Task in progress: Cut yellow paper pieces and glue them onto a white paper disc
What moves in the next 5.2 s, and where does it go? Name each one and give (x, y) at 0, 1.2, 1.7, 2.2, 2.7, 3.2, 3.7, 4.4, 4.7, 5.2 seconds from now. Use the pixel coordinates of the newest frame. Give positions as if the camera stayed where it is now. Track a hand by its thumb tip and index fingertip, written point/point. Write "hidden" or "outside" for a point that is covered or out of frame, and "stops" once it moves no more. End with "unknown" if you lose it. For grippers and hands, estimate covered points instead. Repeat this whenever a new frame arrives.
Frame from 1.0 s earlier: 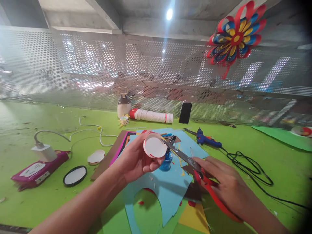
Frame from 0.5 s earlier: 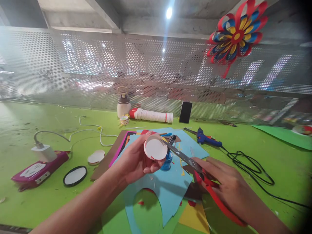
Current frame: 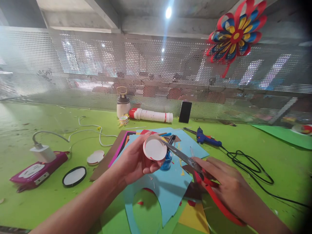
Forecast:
red-handled scissors: (201, 174) (202, 173) (203, 174) (203, 174) (203, 174) (203, 174) (203, 174) (203, 175) (203, 173) (206, 167)
right hand: (205, 176)/(191, 161) (204, 175)/(193, 160) (204, 175)/(193, 160) (203, 175)/(192, 160) (203, 174)/(193, 160) (203, 177)/(193, 161) (200, 176)/(193, 160) (202, 176)/(193, 161) (204, 175)/(194, 161) (206, 168)/(198, 153)

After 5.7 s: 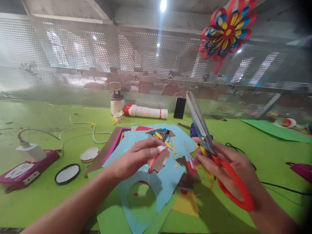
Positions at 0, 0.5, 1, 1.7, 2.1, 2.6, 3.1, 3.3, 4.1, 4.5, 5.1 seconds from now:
red-handled scissors: (194, 157) (190, 154) (186, 155) (196, 147) (216, 136) (193, 155) (185, 164) (184, 166) (188, 163) (187, 166) (191, 158)
white paper cup base with red-marked rim: (159, 159) (166, 164) (164, 162) (166, 159) (164, 151) (153, 136) (143, 128) (142, 128) (146, 129) (145, 128) (147, 130)
left hand: (160, 149)/(166, 152) (172, 171)/(175, 158) (171, 168)/(175, 158) (167, 166)/(171, 151) (167, 159)/(171, 139) (160, 145)/(154, 127) (153, 136)/(145, 122) (151, 136)/(143, 121) (153, 137)/(147, 122) (153, 135)/(146, 119) (148, 130)/(148, 119)

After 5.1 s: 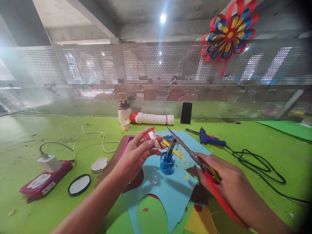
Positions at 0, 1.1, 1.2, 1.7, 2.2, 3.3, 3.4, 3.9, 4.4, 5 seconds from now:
red-handled scissors: (203, 168) (196, 176) (196, 176) (199, 177) (201, 178) (203, 182) (203, 183) (203, 182) (204, 183) (205, 184)
left hand: (155, 139)/(155, 128) (157, 141)/(150, 130) (158, 141)/(150, 130) (160, 144)/(155, 131) (161, 145)/(156, 133) (161, 146)/(156, 133) (161, 146)/(156, 133) (160, 144)/(155, 133) (162, 146)/(158, 133) (162, 146)/(157, 133)
right hand: (202, 173)/(192, 159) (206, 179)/(189, 162) (206, 179)/(189, 162) (210, 180)/(190, 163) (208, 178)/(192, 162) (209, 183)/(191, 166) (209, 184)/(192, 166) (212, 184)/(193, 166) stops

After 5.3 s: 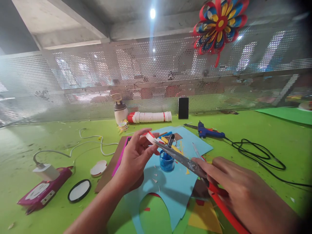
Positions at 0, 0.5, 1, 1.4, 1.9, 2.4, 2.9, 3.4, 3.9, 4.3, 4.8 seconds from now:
red-handled scissors: (205, 179) (206, 179) (207, 179) (205, 179) (206, 181) (205, 183) (206, 184) (206, 184) (206, 184) (206, 184) (228, 197)
white paper cup base with red-marked rim: (152, 138) (153, 138) (153, 139) (152, 138) (152, 139) (152, 139) (152, 139) (153, 139) (153, 140) (154, 141) (153, 147)
left hand: (158, 144)/(152, 132) (159, 144)/(153, 133) (160, 144)/(154, 134) (158, 142)/(153, 134) (159, 144)/(153, 134) (159, 144)/(154, 135) (160, 144)/(154, 135) (160, 146)/(154, 134) (160, 146)/(155, 135) (161, 146)/(156, 135) (153, 149)/(159, 132)
right hand: (216, 179)/(195, 163) (215, 179)/(196, 162) (217, 178)/(196, 161) (215, 178)/(195, 160) (219, 179)/(196, 161) (217, 181)/(195, 164) (218, 182)/(196, 165) (220, 184)/(196, 165) (220, 184)/(197, 166) (220, 186)/(196, 168) (224, 200)/(197, 188)

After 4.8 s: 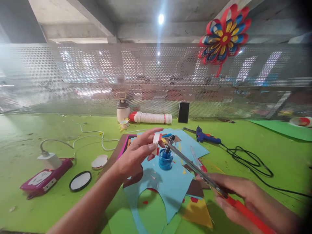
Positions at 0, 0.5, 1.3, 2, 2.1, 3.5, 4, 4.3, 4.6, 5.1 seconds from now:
red-handled scissors: (220, 192) (210, 191) (210, 193) (209, 192) (209, 192) (208, 194) (208, 195) (209, 195) (209, 196) (211, 197)
left hand: (157, 145)/(163, 131) (151, 149)/(164, 145) (152, 150)/(163, 142) (155, 151)/(165, 143) (155, 151)/(165, 143) (156, 150)/(164, 142) (157, 151)/(164, 143) stops
right hand: (217, 195)/(194, 183) (206, 194)/(190, 194) (208, 195)/(190, 190) (207, 200)/(189, 193) (207, 200)/(189, 193) (198, 201)/(189, 194) (201, 201)/(189, 197) unknown

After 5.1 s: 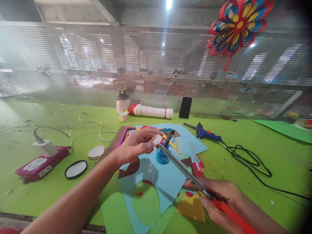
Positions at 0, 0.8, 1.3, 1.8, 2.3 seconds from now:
red-handled scissors: (206, 194) (207, 197) (210, 157) (208, 157) (205, 157)
white paper cup base with red-marked rim: (156, 142) (153, 139) (153, 133) (150, 129) (151, 127)
left hand: (156, 146)/(163, 138) (153, 140)/(160, 132) (154, 137)/(158, 124) (151, 132)/(152, 118) (152, 128)/(151, 119)
right hand: (198, 200)/(185, 193) (204, 204)/(185, 189) (203, 158)/(203, 153) unknown

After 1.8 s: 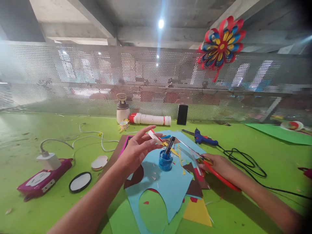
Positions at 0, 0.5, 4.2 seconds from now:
red-handled scissors: (208, 162) (205, 162) (211, 176)
white paper cup base with red-marked rim: (155, 137) (156, 135) (162, 141)
left hand: (156, 140)/(156, 127) (156, 136)/(154, 128) (163, 144)/(165, 135)

